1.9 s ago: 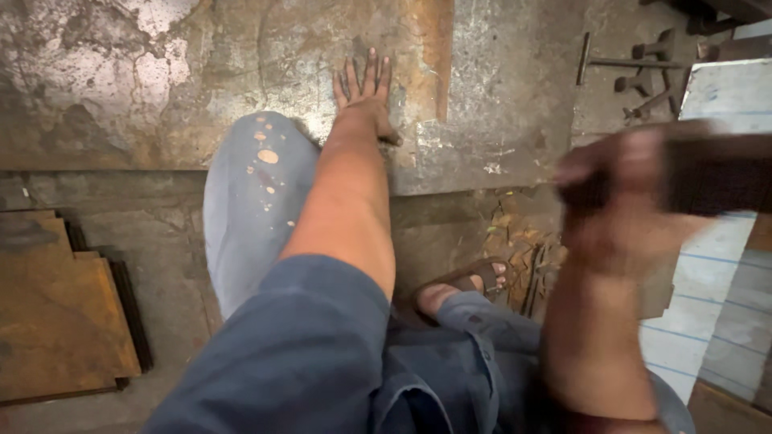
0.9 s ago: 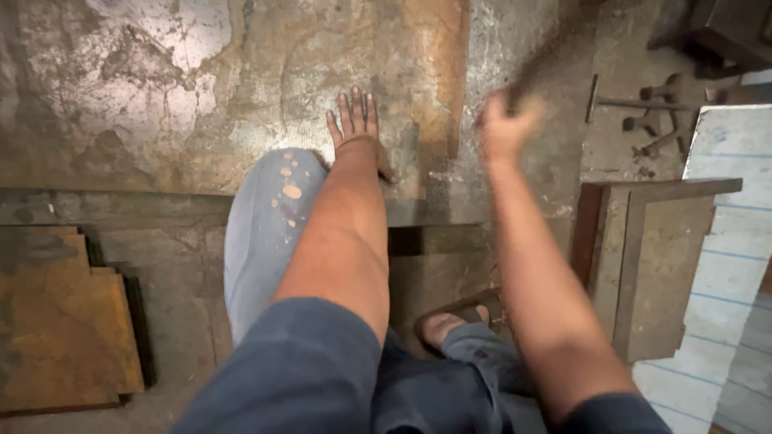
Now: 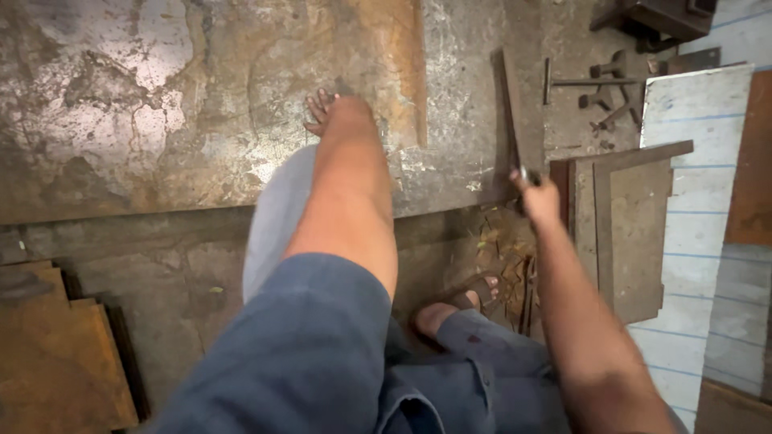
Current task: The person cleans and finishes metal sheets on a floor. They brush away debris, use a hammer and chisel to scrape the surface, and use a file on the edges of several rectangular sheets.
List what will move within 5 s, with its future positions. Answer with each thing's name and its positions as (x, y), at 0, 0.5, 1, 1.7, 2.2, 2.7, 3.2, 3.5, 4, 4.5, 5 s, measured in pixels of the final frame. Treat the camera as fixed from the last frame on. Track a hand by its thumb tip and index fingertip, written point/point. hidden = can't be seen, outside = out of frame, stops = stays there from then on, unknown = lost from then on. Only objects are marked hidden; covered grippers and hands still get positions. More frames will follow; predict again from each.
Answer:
long flat metal bar with taped handle: (511, 121) (533, 77) hidden hidden hidden hidden hidden hidden hidden hidden hidden
rusty notched metal sheet: (181, 96) (181, 96) (181, 96) (181, 96) (159, 87) (206, 108) (269, 100) (276, 92) (273, 103) (203, 103) outside
left hand: (361, 113)/(336, 93) (374, 160)/(345, 100) (385, 153)/(338, 109) (361, 158)/(342, 88) (216, 178)/(175, 165) (138, 186)/(145, 175) (82, 152)/(66, 148) (74, 118)/(69, 115) (221, 237)/(215, 240) (295, 250)/(241, 281) (302, 257)/(250, 293)
right hand: (514, 179)/(528, 177) (508, 165)/(514, 151) (431, 136)/(434, 82) outside outside (437, 42)/(441, 64) (467, 57)/(458, 65) (451, 72)/(444, 90) (439, 49)/(438, 51) (360, 71)/(349, 56) outside

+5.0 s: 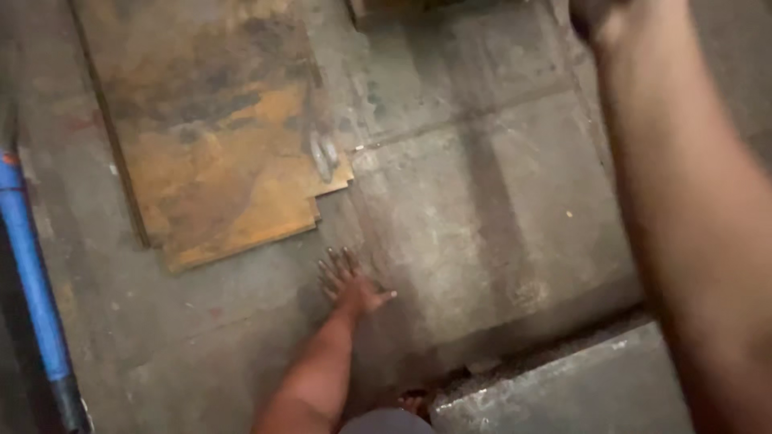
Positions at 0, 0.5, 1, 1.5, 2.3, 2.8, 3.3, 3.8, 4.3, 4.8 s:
rusty notched metal sheet with scratches: (211, 102) (211, 102) (211, 102) (246, 126) (393, 248) (523, 283) (572, 275) (609, 264) (742, 360) (763, 343)
left hand: (396, 295)/(343, 248) (395, 269)/(346, 222) (262, 176)/(243, 188) (248, 195)/(253, 194) (425, 311)/(419, 300) (380, 301)/(385, 291) (297, 226)/(338, 209) (374, 202)/(380, 198) (533, 363)/(535, 350) (425, 231)/(387, 202)
right hand: outside (485, 356)/(512, 338) (482, 366)/(516, 344) (475, 373)/(505, 348) (504, 379)/(479, 348) (650, 416)/(642, 426) (714, 425)/(682, 415) (592, 414)/(549, 395) (637, 387)/(608, 363) outside/(761, 390)

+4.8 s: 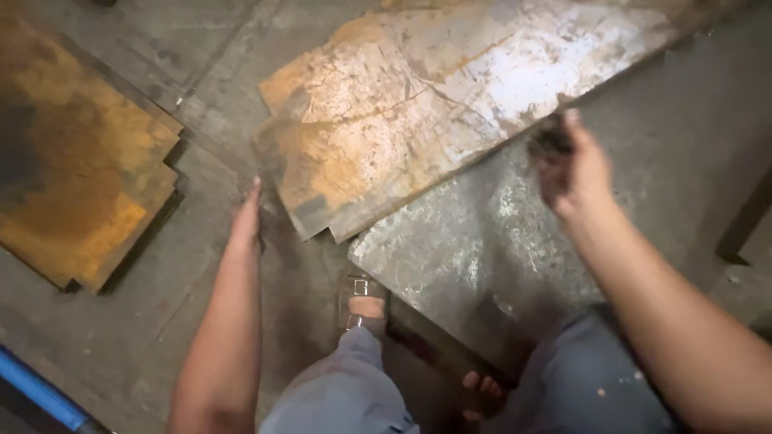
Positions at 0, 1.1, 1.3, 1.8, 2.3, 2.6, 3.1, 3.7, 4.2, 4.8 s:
rusty notched metal sheet with scratches: (482, 78) (593, 74) (585, 84) (574, 79) (560, 99) (555, 126) (583, 120) stops
left hand: (259, 171)/(233, 175) (408, 260)/(409, 240) (388, 120)/(368, 98) (392, 137)/(375, 147) (393, 157)/(378, 154) (398, 175)/(383, 147) (527, 203)/(557, 167) (574, 277)/(605, 191) (553, 267)/(584, 185) (579, 241)/(586, 191)
right hand: (558, 115)/(545, 123) (687, 135)/(670, 154) (684, 159)/(691, 167) (628, 200)/(626, 218) (618, 225)/(617, 241) (631, 227)/(619, 243) (642, 311)/(643, 293) (544, 389)/(557, 394) (584, 397)/(593, 399) (626, 360)/(643, 364)

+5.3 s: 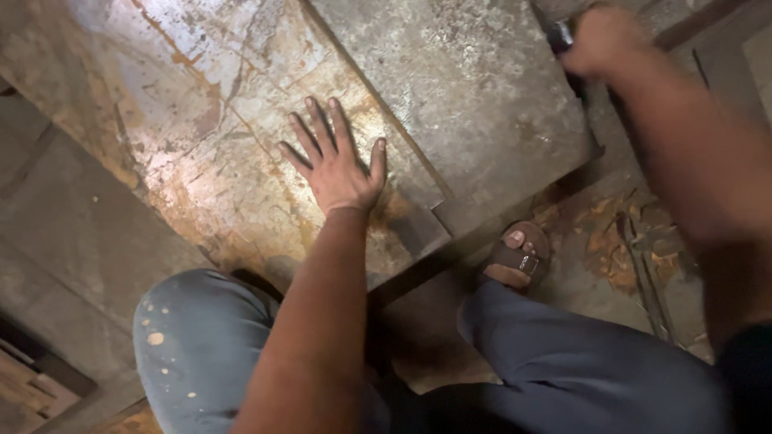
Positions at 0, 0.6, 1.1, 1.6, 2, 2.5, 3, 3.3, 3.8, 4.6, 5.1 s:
long flat metal bar with taped handle: (555, 30) (562, 136) (511, 235) (485, 231) (412, 243) (463, 213) (455, 208) (527, 246) (495, 241) (409, 192) (423, 179)
left hand: (379, 139)/(330, 99) (369, 139)/(319, 101) (391, 208)/(350, 171) (382, 207)/(353, 170) (380, 206)/(347, 172) (379, 207)/(344, 173) (376, 207)/(342, 172) (378, 207)/(342, 172) (378, 204)/(342, 167) (319, 140)/(288, 123) (318, 142)/(292, 122)
right hand: (561, 62)/(586, 43) (585, 202)/(611, 192) (531, 253)/(541, 240) (516, 258)/(531, 246) (489, 275)/(506, 251) (507, 242)/(523, 237) (502, 232)/(519, 228) (549, 237)/(556, 226) (536, 246)/(547, 235) (482, 220)/(507, 211) (486, 194)/(511, 175)

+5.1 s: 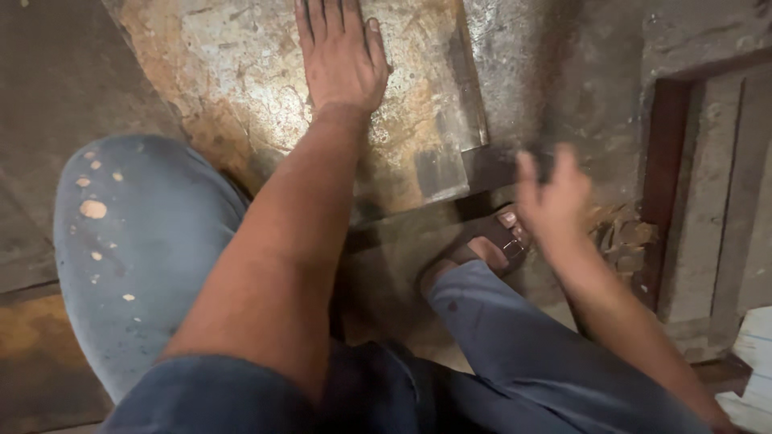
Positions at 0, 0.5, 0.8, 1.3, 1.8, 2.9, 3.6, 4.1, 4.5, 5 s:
long flat metal bar with taped handle: (549, 72) (580, 50) (567, 47) (579, 15) (514, 83) outside outside outside outside outside
left hand: (370, 21)/outside (372, 25)/outside (379, 30)/outside (377, 33)/outside (372, 27)/outside outside outside outside outside outside
right hand: (525, 153)/(557, 142) (538, 119)/(555, 111) (541, 125)/(545, 121) (546, 92)/(548, 99) (515, 168)/(532, 169) (536, 13)/(543, 15) outside outside outside outside

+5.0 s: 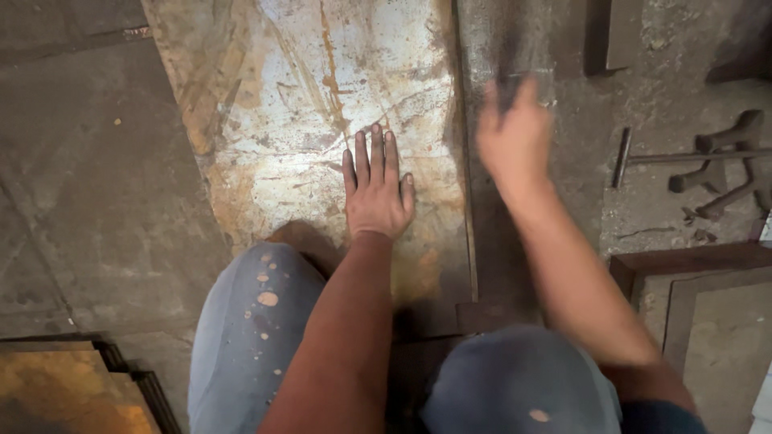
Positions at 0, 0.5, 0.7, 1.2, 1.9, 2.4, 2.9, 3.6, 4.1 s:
long flat metal bar with taped handle: (511, 46) (525, 5) outside outside outside (512, 97) (568, 141) (512, 213) (543, 145)
left hand: (409, 179)/(388, 134) (410, 180)/(390, 136) (413, 179)/(392, 133) (413, 184)/(392, 138) (422, 181)/(401, 135) (419, 188)/(397, 143) (416, 187)/(397, 143) (405, 192)/(389, 152) (413, 186)/(390, 142)
right hand: (491, 86)/(516, 83) (501, 40)/(529, 36) (510, 15)/(520, 26) outside (551, 23)/(544, 32) (507, 165)/(519, 162) (549, 208)/(561, 210) (504, 268)/(515, 264) (535, 199)/(541, 209)

